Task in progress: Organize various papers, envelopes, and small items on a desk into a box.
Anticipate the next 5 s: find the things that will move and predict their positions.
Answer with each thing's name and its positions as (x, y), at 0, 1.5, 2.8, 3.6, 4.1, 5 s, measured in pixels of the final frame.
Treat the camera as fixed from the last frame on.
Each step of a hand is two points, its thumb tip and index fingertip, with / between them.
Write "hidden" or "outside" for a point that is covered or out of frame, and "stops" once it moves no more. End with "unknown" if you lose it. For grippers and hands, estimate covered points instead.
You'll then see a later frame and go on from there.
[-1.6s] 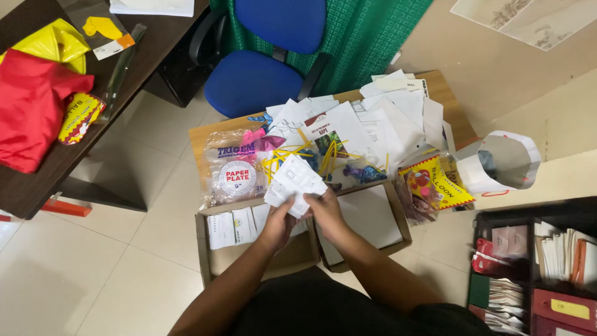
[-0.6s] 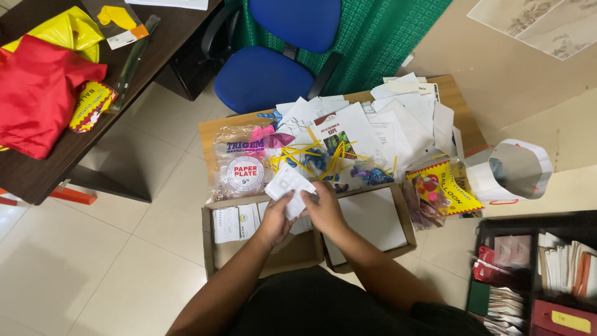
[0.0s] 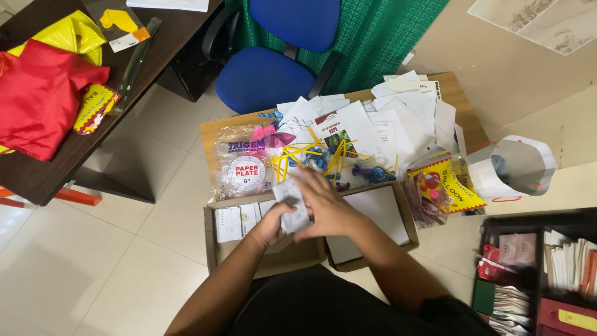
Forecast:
stack of white paper slips: (292, 205) (294, 199) (274, 215) stops
left hand: (292, 209)/(306, 199) (291, 201)/(295, 194) (267, 229)/(266, 225) (264, 224)/(263, 220) (262, 227)/(261, 224) (366, 222)/(366, 216)
right hand: (298, 239)/(293, 174) (298, 197)/(296, 189) (282, 220)/(281, 214) (286, 218)/(286, 211) (287, 217)/(289, 211) (425, 232)/(425, 228)

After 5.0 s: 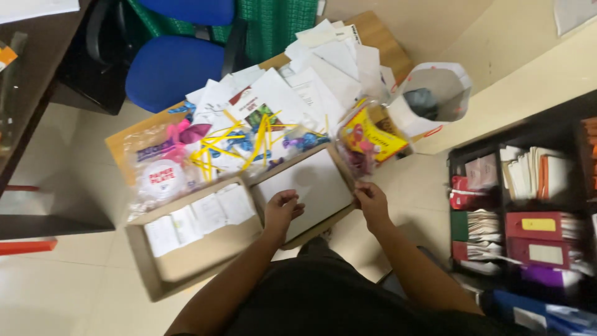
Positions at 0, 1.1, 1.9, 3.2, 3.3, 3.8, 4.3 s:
clear plastic bag of pink balloons: (356, 157) (363, 168) (326, 168) (284, 177) (285, 178) (276, 172) (276, 172)
left hand: (294, 200)/(295, 193) (349, 168)/(347, 175) (300, 181)/(304, 179) (262, 200)/(259, 193) (255, 198)/(254, 192) (218, 163)/(217, 157) (189, 169)/(187, 162)
right hand: (357, 191)/(357, 187) (370, 189)/(374, 187) (354, 184)/(356, 182) (310, 184)/(309, 171) (309, 184)/(309, 173) (312, 150)/(315, 142) (214, 141)/(205, 133)

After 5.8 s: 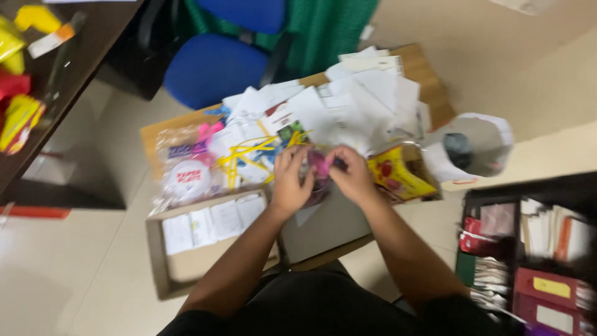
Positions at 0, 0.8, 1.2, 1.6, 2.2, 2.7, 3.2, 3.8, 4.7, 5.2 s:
pink balloon: (320, 165) (349, 190) (341, 187) (344, 191) (346, 189) (344, 191) (340, 193) (341, 196) (330, 191) (334, 191)
left hand: (312, 169)/(309, 147) (353, 191)/(358, 188) (344, 187)/(349, 187) (346, 193)/(349, 185) (349, 195)/(350, 185) (351, 197)/(351, 191) (346, 200)/(343, 186) (341, 198)/(341, 188) (340, 199)/(340, 190) (344, 203)/(340, 192)
right hand: (330, 168)/(330, 162) (373, 194)/(367, 186) (362, 188)/(360, 180) (358, 190)/(355, 182) (361, 201)/(362, 179) (359, 201)/(358, 188) (362, 201)/(359, 190) (354, 200)/(353, 190) (354, 198)/(348, 190) (356, 196)/(358, 179)

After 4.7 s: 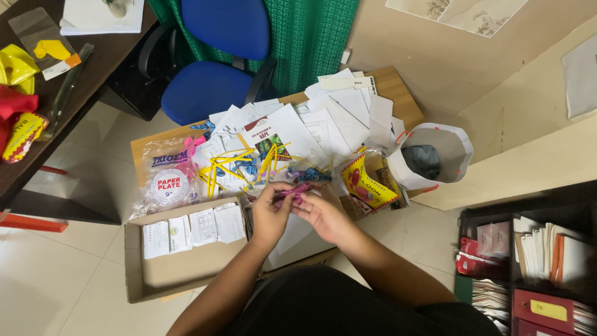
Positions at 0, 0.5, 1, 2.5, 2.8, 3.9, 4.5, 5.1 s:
clear plastic bag of pink balloons: hidden hidden (280, 197) (277, 214) (276, 217) hidden hidden hidden
pink balloon: (293, 193) (297, 193) (307, 179) hidden hidden hidden hidden hidden
left hand: (292, 196)/(290, 187) (295, 199)/(291, 189) (262, 216)/(267, 203) (276, 236)/(277, 232) (274, 238)/(275, 234) (300, 187)/(300, 182) (299, 189)/(301, 184) (298, 191)/(302, 188)
right hand: (306, 196)/(303, 188) (308, 194)/(312, 178) (311, 182)/(317, 173) (293, 190)/(293, 186) (288, 189)/(293, 184) (308, 191)/(308, 183) stops

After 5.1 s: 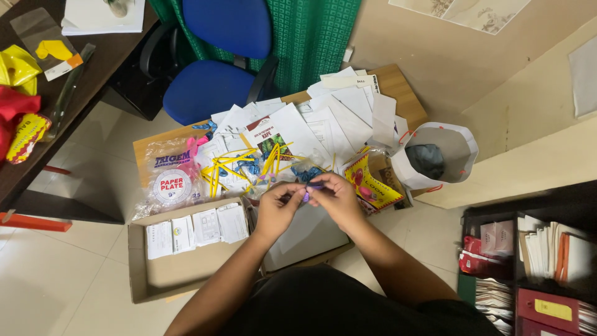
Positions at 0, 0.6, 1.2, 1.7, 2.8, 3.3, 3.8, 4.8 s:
clear plastic bag of pink balloons: hidden hidden hidden hidden (274, 206) (286, 228) (285, 230) (275, 204)
purple balloon: (310, 191) (308, 193) (305, 191) (304, 191) (278, 193) hidden hidden hidden
left hand: (303, 192)/(307, 188) (302, 194)/(306, 189) (302, 194)/(304, 190) (300, 196)/(301, 189) (277, 220)/(282, 218) (284, 249)/(288, 247) (282, 251)/(286, 250) (268, 222)/(268, 218)
right hand: (313, 190)/(313, 183) (310, 192)/(310, 188) (310, 196)/(307, 184) (310, 193)/(307, 190) (285, 204)/(283, 200) (291, 189)/(290, 181) (281, 191)/(284, 189) (289, 167)/(292, 157)

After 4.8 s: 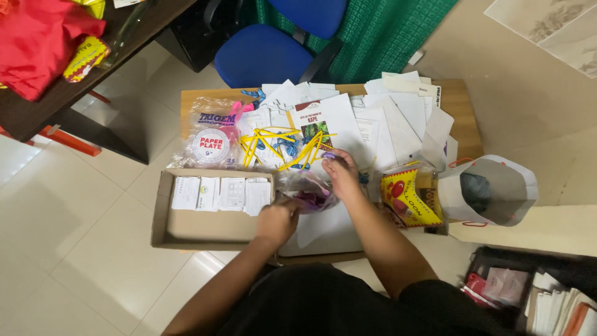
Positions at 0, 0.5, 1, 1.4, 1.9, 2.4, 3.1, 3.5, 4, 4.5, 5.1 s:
clear plastic bag of pink balloons: (309, 195) (297, 182) (297, 182) (297, 182) (297, 182) (297, 182) (307, 206) (308, 218) (308, 214) (307, 203) (297, 179)
purple balloon: (330, 157) (340, 168) (353, 183) (354, 196) (346, 187) (331, 184) hidden hidden hidden hidden hidden
purple balloon: hidden hidden hidden hidden hidden hidden hidden hidden hidden (301, 165) (344, 170)
left hand: (298, 211)/(299, 207) (328, 180)/(333, 182) (350, 175)/(352, 176) (351, 196)/(364, 188) (340, 188)/(349, 180) (325, 186)/(327, 173) (307, 230)/(309, 226) (300, 252)/(311, 250) (301, 250)/(314, 246) (301, 234)/(312, 229) (338, 185)/(334, 175)
right hand: (330, 161)/(335, 152) (344, 172)/(348, 164) (358, 191)/(360, 183) (360, 193)/(361, 189) (348, 193)/(348, 184) (333, 192)/(334, 185) (315, 175)/(315, 168) (305, 178)/(305, 175) (308, 180)/(304, 177) (310, 171)/(312, 167) (345, 182)/(350, 179)

